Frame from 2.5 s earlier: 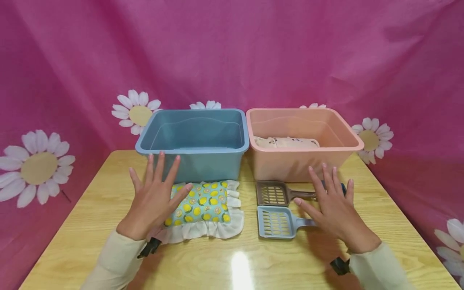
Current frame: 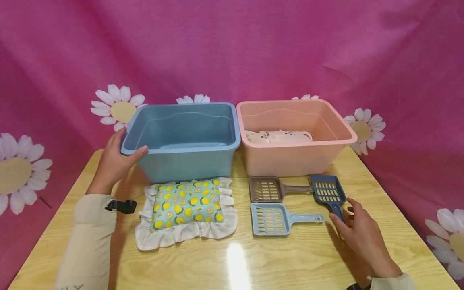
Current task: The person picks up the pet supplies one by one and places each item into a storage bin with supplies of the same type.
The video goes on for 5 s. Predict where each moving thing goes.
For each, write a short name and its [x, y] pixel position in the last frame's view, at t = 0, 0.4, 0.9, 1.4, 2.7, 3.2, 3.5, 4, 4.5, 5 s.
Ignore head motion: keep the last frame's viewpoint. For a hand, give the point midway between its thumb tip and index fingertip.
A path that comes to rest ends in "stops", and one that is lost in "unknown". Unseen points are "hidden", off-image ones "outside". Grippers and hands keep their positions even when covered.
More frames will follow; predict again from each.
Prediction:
dark blue litter scoop: [331, 197] [331, 197] [333, 195] [334, 194] [343, 192] [352, 187] [348, 187] [333, 180] [316, 166] [309, 157]
right hand: [337, 204] [336, 207] [339, 211] [341, 210] [354, 205] [363, 201] [360, 200] [351, 192] [335, 177] [328, 168]

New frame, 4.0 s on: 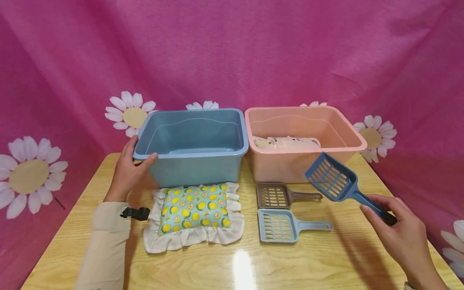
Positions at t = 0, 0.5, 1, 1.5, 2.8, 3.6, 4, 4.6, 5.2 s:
dark blue litter scoop: [342, 184] [325, 171] [317, 162] [302, 151] [264, 130] [242, 127] [228, 124] [213, 127] [203, 125]
right hand: [361, 199] [344, 183] [337, 174] [322, 163] [286, 139] [265, 136] [253, 134] [240, 131] [229, 129]

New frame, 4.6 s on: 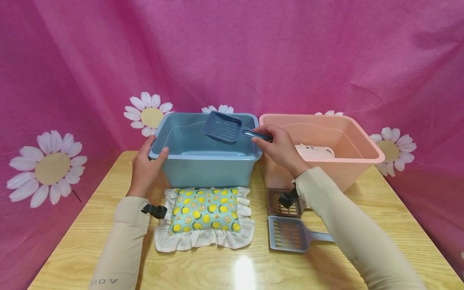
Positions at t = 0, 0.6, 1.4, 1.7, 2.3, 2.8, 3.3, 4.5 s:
dark blue litter scoop: [233, 130] [223, 128] [210, 135] [211, 136] [211, 141] [215, 150] stops
right hand: [254, 136] [244, 133] [229, 135] [229, 136] [229, 138] [228, 137] [228, 137] [264, 140]

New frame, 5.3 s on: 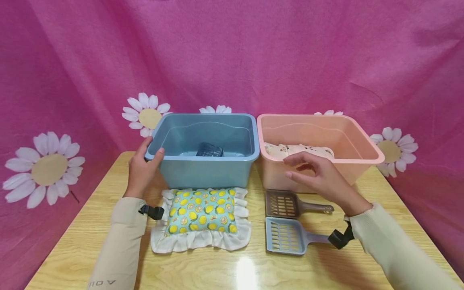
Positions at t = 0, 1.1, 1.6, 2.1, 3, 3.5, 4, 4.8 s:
right hand: [287, 167] [314, 204] [316, 217] [315, 225] [313, 232] stops

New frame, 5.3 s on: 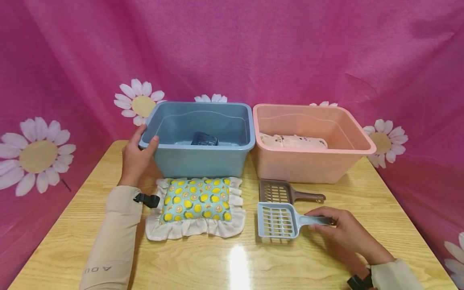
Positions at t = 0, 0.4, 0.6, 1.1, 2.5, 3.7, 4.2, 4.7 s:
light blue litter scoop: [289, 221] [289, 212] [289, 209] [288, 195] [267, 144] [245, 119] [238, 115] [224, 114]
right hand: [307, 217] [308, 211] [308, 207] [309, 196] [288, 149] [266, 127] [259, 123] [245, 120]

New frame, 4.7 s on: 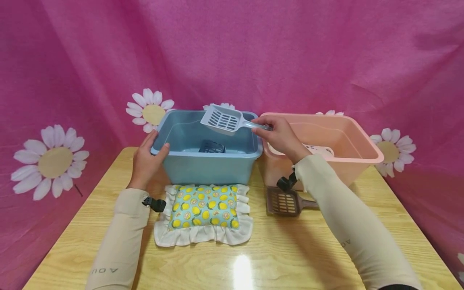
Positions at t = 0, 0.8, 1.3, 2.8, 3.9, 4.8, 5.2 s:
light blue litter scoop: [233, 122] [225, 122] [222, 124] [219, 142] hidden hidden hidden
right hand: [253, 128] [245, 128] [240, 129] [236, 140] [235, 140] [256, 144] [285, 166]

